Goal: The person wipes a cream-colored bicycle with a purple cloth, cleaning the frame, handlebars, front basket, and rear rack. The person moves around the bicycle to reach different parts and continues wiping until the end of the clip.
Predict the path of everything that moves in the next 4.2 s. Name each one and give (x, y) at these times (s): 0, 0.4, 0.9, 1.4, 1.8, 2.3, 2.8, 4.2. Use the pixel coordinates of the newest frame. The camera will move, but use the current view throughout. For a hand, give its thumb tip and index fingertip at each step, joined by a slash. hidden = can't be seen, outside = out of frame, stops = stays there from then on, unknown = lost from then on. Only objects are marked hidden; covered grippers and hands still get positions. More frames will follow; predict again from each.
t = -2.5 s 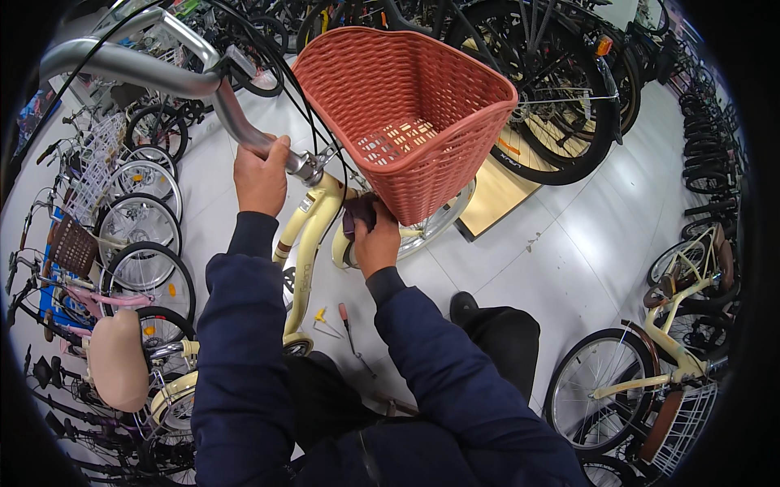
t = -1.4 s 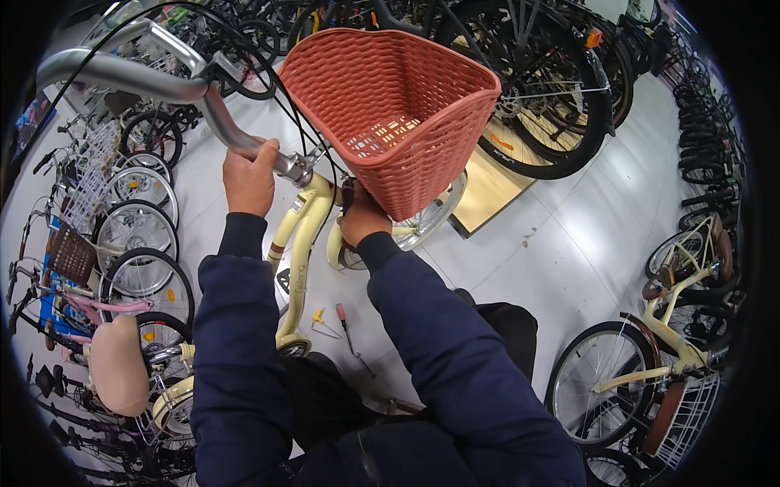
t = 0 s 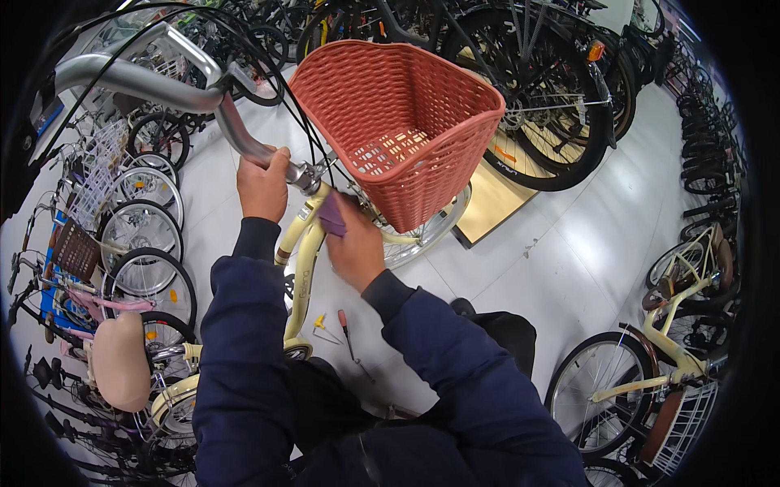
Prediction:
purple cloth: (331, 214) (310, 162) (304, 160) (311, 180) (313, 210) (319, 225) (295, 169) (338, 154)
cream bicycle with red basket: (312, 213) (302, 234) (300, 235) (300, 242) (302, 253) (337, 202) (318, 229) (322, 235)
left hand: (285, 150)/(276, 155) (287, 151)/(278, 155) (290, 152)/(280, 157) (291, 151)/(281, 156) (294, 151)/(284, 156) (308, 142)/(257, 142) (301, 144)/(275, 147) (301, 146)/(268, 148)
right hand: (334, 226)/(336, 187) (317, 194)/(314, 160) (316, 196)/(309, 159) (314, 209)/(325, 177) (314, 231)/(317, 207) (313, 245)/(314, 221) (306, 175)/(306, 145) (332, 181)/(336, 177)

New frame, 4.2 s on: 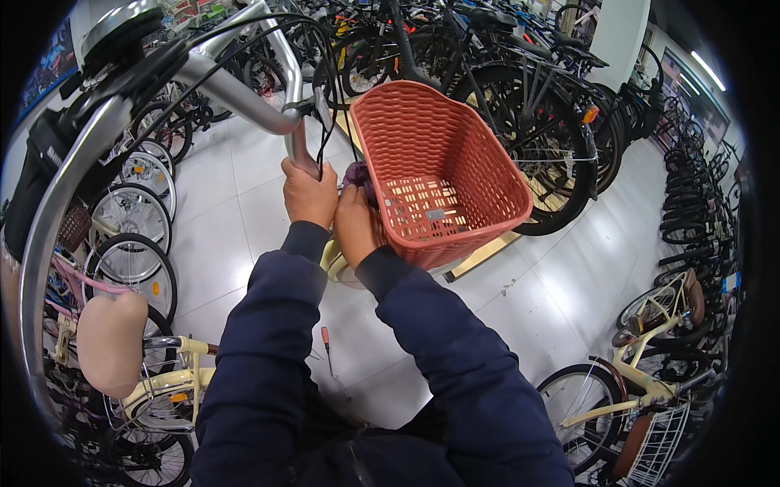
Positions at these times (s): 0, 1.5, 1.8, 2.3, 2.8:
purple cloth: (356, 178) (353, 177) (352, 174) (358, 293) (404, 321)
cream bicycle with red basket: (331, 250) (330, 255) (336, 251) (344, 236) (354, 235)
left hand: (326, 164)/(293, 160) (332, 165)/(302, 162) (331, 164)/(299, 164) (334, 165)/(304, 165) (349, 209)/(321, 184)
right hand: (346, 201)/(350, 199) (331, 191)/(350, 176) (337, 186)/(344, 184) (366, 302)/(368, 292) (409, 323)/(411, 314)

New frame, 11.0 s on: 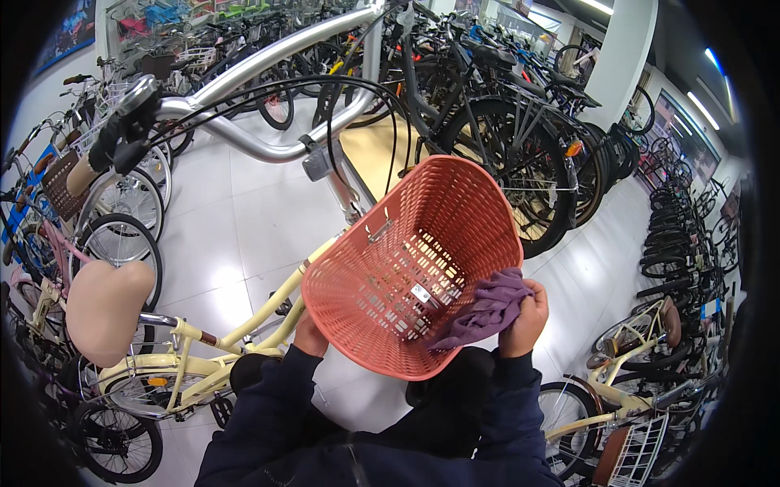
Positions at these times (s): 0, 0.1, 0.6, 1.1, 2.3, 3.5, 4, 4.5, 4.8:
purple cloth: (487, 309) (481, 310) (462, 326) (516, 245) (496, 59) (148, 167) (266, 96) (297, 120) (300, 145)
cream bicycle with red basket: (319, 258) (316, 257) (308, 267) (313, 259) (344, 260) (332, 267) stops
left hand: (317, 305)/(331, 290) (309, 304)/(323, 287) (314, 328)/(317, 276) (312, 317)/(319, 273) (309, 295)/(298, 294) stops
right hand: (524, 294)/(521, 281) (510, 305)/(506, 293) (491, 313)/(487, 303) (559, 217)/(553, 201) (492, 35)/(498, 25) (192, 140)/(178, 122) (258, 23)/(267, 15) (289, 71)/(299, 58) (305, 152)/(320, 116)

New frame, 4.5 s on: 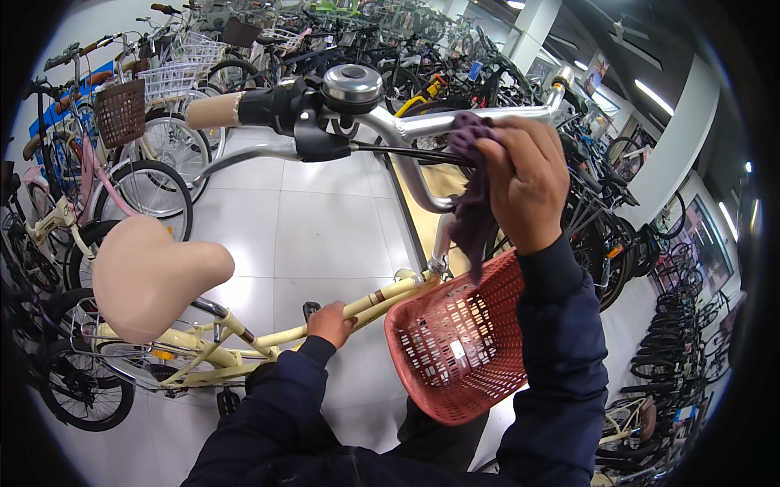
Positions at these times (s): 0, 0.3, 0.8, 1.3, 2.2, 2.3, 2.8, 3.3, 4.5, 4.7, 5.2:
purple cloth: (473, 189) (479, 217) (513, 269) (481, 249) (469, 286) (442, 285) (467, 271) (546, 297) (543, 297) (554, 302) (599, 347)
cream bicycle with red basket: (380, 300) (379, 299) (378, 299) (376, 296) (377, 298) (377, 296) (376, 294) (379, 297) (371, 310) (382, 314) (436, 332)
left hand: (355, 319)/(341, 317) (353, 319)/(340, 316) (349, 319)/(337, 317) (346, 318)/(336, 315) (346, 319)/(336, 316) (345, 318)/(334, 314) (344, 317)/(335, 311) (353, 317)/(339, 312) (250, 302)/(243, 311) (262, 303)/(255, 309) (326, 285)/(316, 284)
right hand: (481, 140)/(495, 135) (480, 224)/(506, 202) (533, 216)/(533, 208) (487, 213)/(493, 199) (491, 258)/(490, 249) (454, 289)/(453, 275) (500, 274)/(498, 269) (552, 289)/(566, 277) (558, 277)/(561, 263) (570, 280)/(572, 265) (614, 327)/(616, 316)

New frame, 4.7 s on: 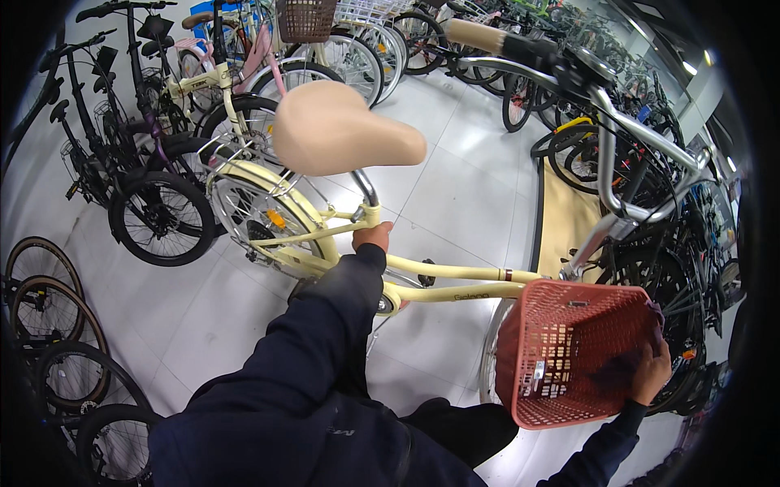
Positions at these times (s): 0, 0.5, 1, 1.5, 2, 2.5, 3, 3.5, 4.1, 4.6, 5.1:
purple cloth: (628, 359) (630, 433) (618, 470) (632, 414) (622, 367) (613, 342) (550, 293) (497, 311) (479, 256) (487, 290) (510, 347)
cream bicycle with red basket: (494, 282) (525, 328) (541, 351) (534, 314) (521, 259) (481, 236) (444, 142) (386, 146) (442, 144) (455, 168) (421, 190)
left hand: (389, 224)/(377, 227) (454, 237)/(444, 233) (500, 249)/(491, 249) (539, 392)/(545, 373) (521, 318)/(527, 325) (478, 295)/(485, 302) (325, 227)/(362, 246) (215, 193)/(269, 176) (231, 174)/(278, 148) (231, 200)/(288, 165) (283, 281)/(330, 200)
right hand: (651, 346)/(658, 334) (652, 421)/(659, 412) (638, 457)/(644, 450) (657, 396)/(660, 388) (648, 344)/(651, 341) (639, 306)/(639, 302) (568, 264)/(571, 268) (520, 271)/(522, 267) (490, 208)/(480, 184) (497, 241)/(489, 220) (531, 298)/(526, 270)

